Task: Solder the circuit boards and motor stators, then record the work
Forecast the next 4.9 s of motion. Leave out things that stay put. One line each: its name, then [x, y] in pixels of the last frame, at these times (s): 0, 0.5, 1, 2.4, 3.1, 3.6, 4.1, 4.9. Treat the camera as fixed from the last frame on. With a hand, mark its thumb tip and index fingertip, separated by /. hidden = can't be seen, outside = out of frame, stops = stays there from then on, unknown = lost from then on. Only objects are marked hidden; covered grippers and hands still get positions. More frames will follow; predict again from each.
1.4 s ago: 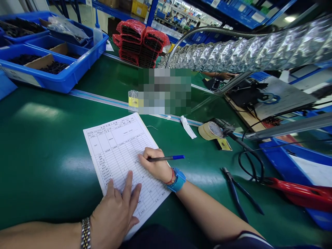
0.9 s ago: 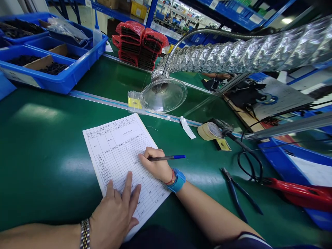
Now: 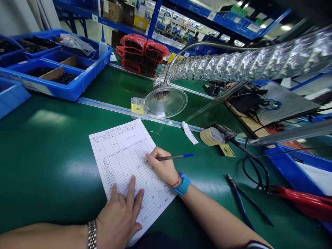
blue-capped ballpoint pen: [170, 158] [170, 156] [167, 157] [169, 156] [171, 155] [172, 154] [187, 165] [170, 156]
left hand: [141, 226]/[144, 191] [140, 226]/[143, 191] [140, 225]/[143, 192] [139, 227]/[143, 192] [137, 225]/[143, 191] [137, 224]/[142, 189] [134, 218]/[142, 188] [137, 227]/[142, 192]
right hand: [146, 154]/[153, 162] [146, 155]/[156, 162] [145, 155]/[155, 162] [147, 155]/[157, 163] [147, 154]/[156, 162] [159, 142]/[159, 144] [173, 147]/[165, 149] [149, 155]/[158, 162]

